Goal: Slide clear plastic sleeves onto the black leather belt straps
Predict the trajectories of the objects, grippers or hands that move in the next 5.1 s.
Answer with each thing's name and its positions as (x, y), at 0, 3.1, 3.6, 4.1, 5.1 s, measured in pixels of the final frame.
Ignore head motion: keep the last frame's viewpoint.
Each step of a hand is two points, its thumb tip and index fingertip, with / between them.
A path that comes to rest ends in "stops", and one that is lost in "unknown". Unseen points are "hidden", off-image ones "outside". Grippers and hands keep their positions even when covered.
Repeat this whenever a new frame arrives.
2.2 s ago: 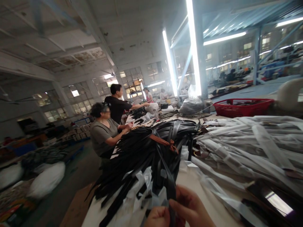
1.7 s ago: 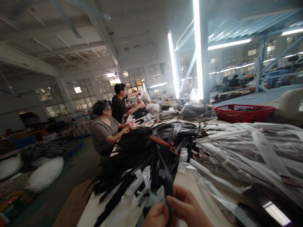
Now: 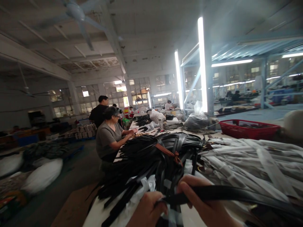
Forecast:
black leather belt strap: (208, 193) hidden hidden (157, 205) outside
clear plastic sleeve: (171, 213) hidden hidden hidden outside
right hand: (182, 186)/(182, 197) (161, 193)/(160, 187) (158, 200)/(159, 193) (166, 186)/(168, 196) outside

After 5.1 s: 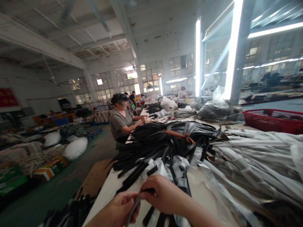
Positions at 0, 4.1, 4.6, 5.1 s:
clear plastic sleeve: hidden (152, 211) outside (162, 220)

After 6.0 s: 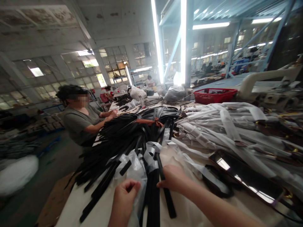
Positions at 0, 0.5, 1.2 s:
clear plastic sleeve: (138, 199) (139, 199) (141, 206)
black leather belt strap: (166, 191) (167, 189) (153, 167)
right hand: (159, 187)/(165, 179) (165, 189)/(169, 185) (155, 161)/(154, 169)

